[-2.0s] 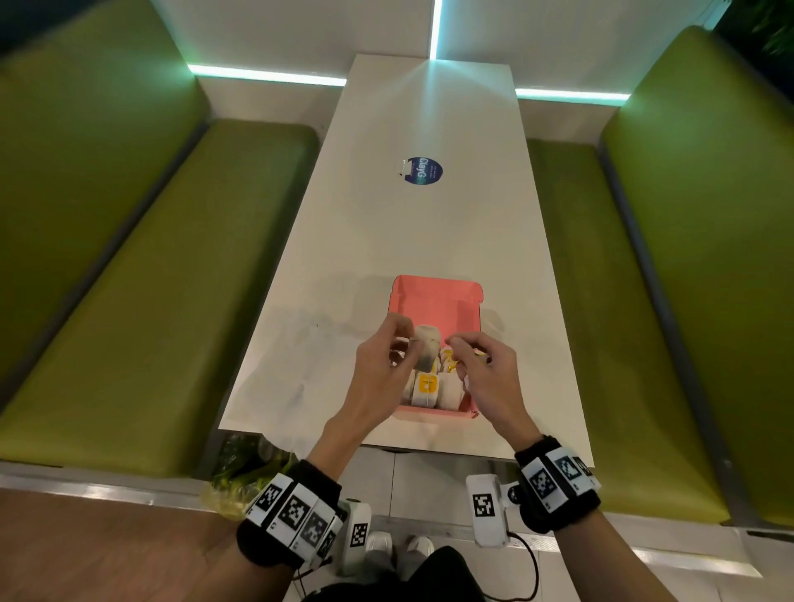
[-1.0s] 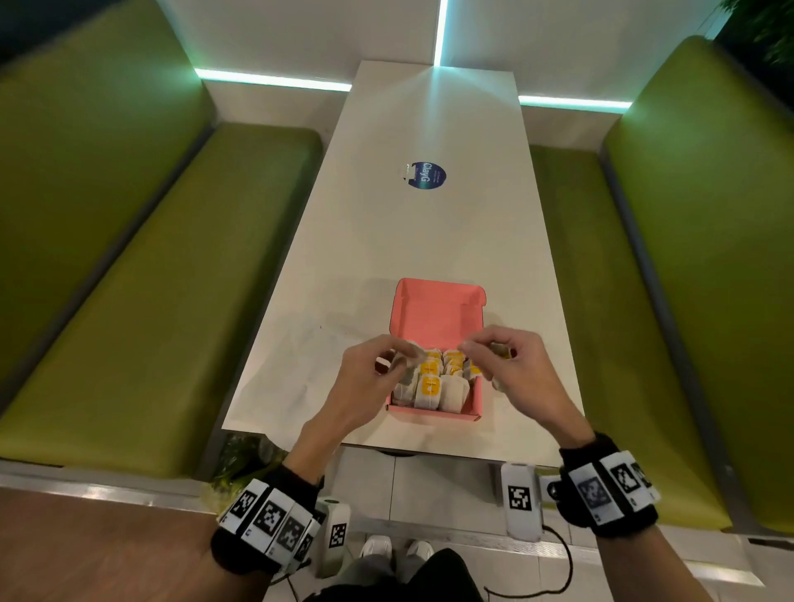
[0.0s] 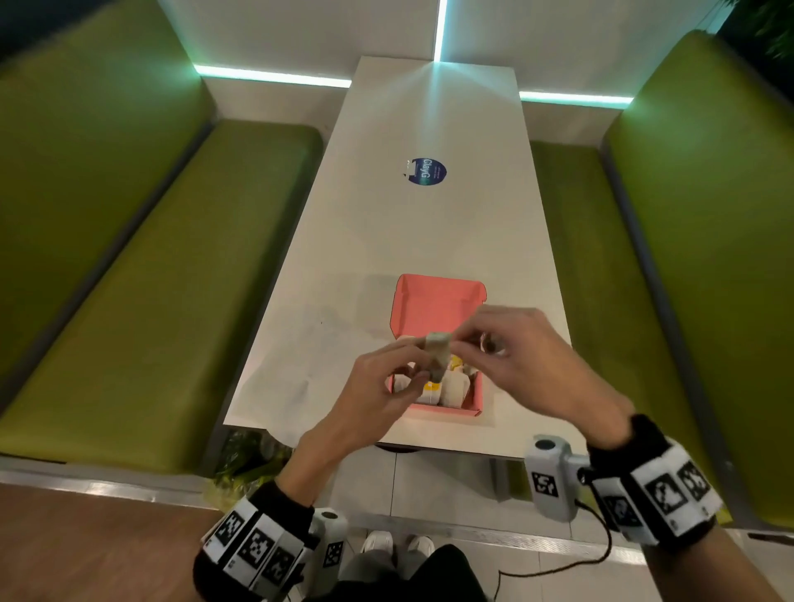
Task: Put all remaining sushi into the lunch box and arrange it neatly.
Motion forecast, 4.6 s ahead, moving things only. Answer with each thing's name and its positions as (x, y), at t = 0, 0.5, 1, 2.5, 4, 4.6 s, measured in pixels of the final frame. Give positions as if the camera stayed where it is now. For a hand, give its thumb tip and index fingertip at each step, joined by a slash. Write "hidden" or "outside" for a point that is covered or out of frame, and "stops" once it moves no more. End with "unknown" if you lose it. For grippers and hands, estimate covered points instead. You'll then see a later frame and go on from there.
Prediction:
white sushi pouch with yellow tag: (437, 350) (444, 350) (435, 351) (479, 363) stops
left hand: (422, 375)/(436, 369) (431, 375)/(443, 343) (422, 372)/(438, 344) (467, 404)/(464, 390) (486, 375)/(478, 359) (451, 437)/(451, 428)
right hand: (450, 347)/(450, 354) (452, 337)/(446, 348) (465, 330)/(461, 311) (493, 374)/(492, 375) (530, 324)/(487, 326) (478, 408)/(475, 406)

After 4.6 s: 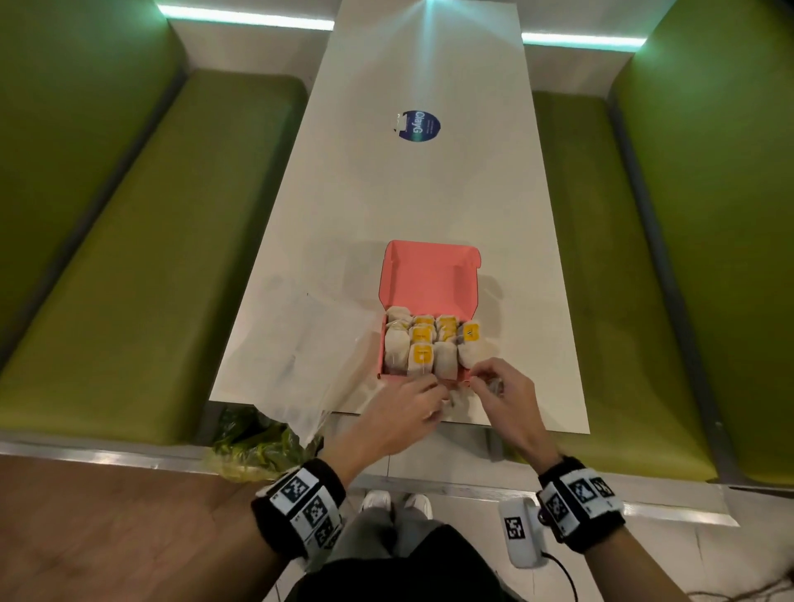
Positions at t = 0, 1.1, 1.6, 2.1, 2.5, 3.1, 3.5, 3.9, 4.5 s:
white sushi pouch with yellow tag: hidden (458, 311) (439, 339) (450, 359) (429, 314) (444, 352) (439, 336) (438, 342) (464, 352)
left hand: (442, 410)/(443, 400) (443, 318)/(441, 311) (424, 333)/(441, 333) (446, 365)/(448, 344) (422, 329)/(433, 298) (425, 362)/(447, 344) (422, 350)/(440, 325) (433, 353)/(416, 329) (453, 366)/(443, 341)
right hand: (471, 380)/(468, 379) (458, 328)/(452, 329) (467, 332)/(462, 343) (469, 285)/(466, 299) (423, 366)/(422, 380) (445, 318)/(448, 323) (469, 306)/(457, 296) (439, 326)/(443, 329) (468, 339)/(471, 345)

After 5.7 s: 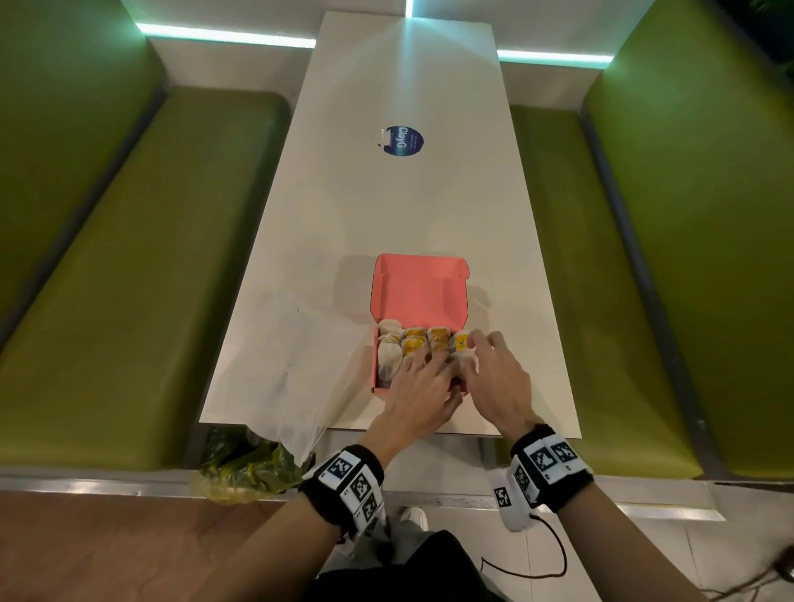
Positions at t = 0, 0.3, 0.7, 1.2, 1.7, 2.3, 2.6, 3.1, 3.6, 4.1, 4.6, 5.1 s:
white sushi pouch with yellow tag: hidden hidden hidden (453, 344) (430, 324) (409, 334) (404, 344) (405, 345) (406, 337) (398, 336) (409, 351) (449, 360)
left hand: (458, 389)/(457, 372) (459, 394)/(454, 375) (459, 377)/(455, 365) (467, 347)/(467, 330) (424, 316)/(430, 315) (401, 333)/(404, 331) (393, 346)/(406, 346) (387, 341)/(397, 341) (399, 337)/(402, 332) (393, 327)/(383, 320) (415, 363)/(414, 354) (431, 360)/(435, 350)
right hand: (468, 354)/(470, 345) (459, 361)/(462, 364) (471, 334)/(467, 336) (479, 302)/(451, 303) (460, 321)/(453, 317) (430, 331)/(425, 338) (437, 342)/(434, 350) (429, 359)/(435, 369) (416, 360)/(417, 364) (416, 380)/(405, 372) (422, 334)/(422, 354) (454, 345)/(451, 356)

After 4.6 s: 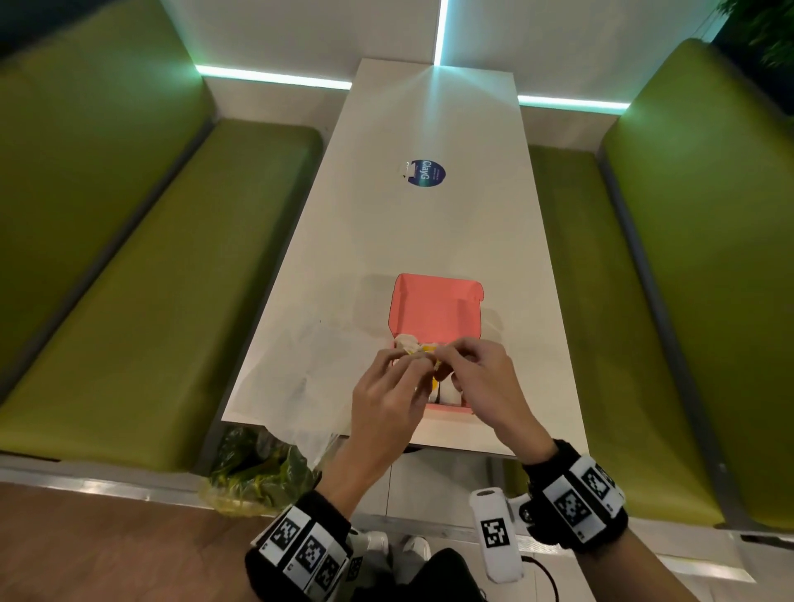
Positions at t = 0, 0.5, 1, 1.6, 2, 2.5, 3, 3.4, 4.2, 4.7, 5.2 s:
white sushi pouch with yellow tag: (424, 360) (461, 372) (465, 392) (474, 397) hidden hidden hidden hidden (471, 397) stops
white sushi pouch with yellow tag: hidden hidden hidden hidden hidden (483, 368) (454, 368) (444, 370) (435, 379) (425, 365) (426, 360)
left hand: (429, 372)/(429, 363) (444, 371)/(448, 362) (449, 388)/(445, 381) (467, 417)/(465, 404) (467, 419)/(466, 405) (487, 378)/(479, 370) (449, 366)/(447, 371) (447, 390)/(447, 376) (429, 374)/(431, 364) (412, 360)/(425, 363) (416, 355)/(424, 350)
right hand: (437, 344)/(436, 363) (466, 357)/(463, 368) (469, 386)/(469, 389) (478, 389)/(474, 382) (468, 392)/(469, 389) (509, 329)/(481, 329) (464, 364)/(451, 365) (452, 369)/(450, 353) (475, 359)/(475, 349) (457, 387)/(454, 382) (444, 399)/(439, 397)

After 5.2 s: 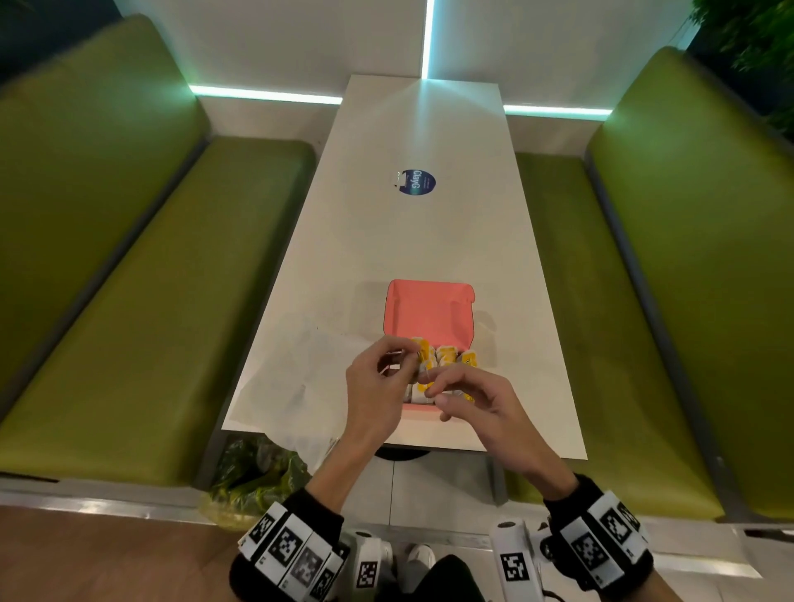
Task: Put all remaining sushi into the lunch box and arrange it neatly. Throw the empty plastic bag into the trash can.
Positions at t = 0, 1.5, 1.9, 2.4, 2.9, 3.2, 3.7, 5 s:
pink cardboard lunch box: (429, 345) (429, 345) (429, 345) (429, 345) (429, 345) (429, 345) (430, 346) (422, 266)
white sushi pouch with yellow tag: (419, 359) (440, 367) (469, 366) (446, 381) (445, 378) (445, 379) stops
left hand: (410, 355)/(418, 350) (437, 374)/(434, 365) (444, 417)/(446, 399) (441, 419)/(442, 404) (446, 422)/(446, 408) (443, 422)/(442, 409) (401, 394)/(388, 368) (386, 301)/(389, 298)
right hand: (438, 395)/(433, 394) (445, 359)/(445, 359) (472, 365)/(460, 362) (453, 383)/(442, 386) (448, 393)/(447, 390) (442, 396)/(438, 394) (462, 402)/(478, 375) (441, 309)/(451, 302)

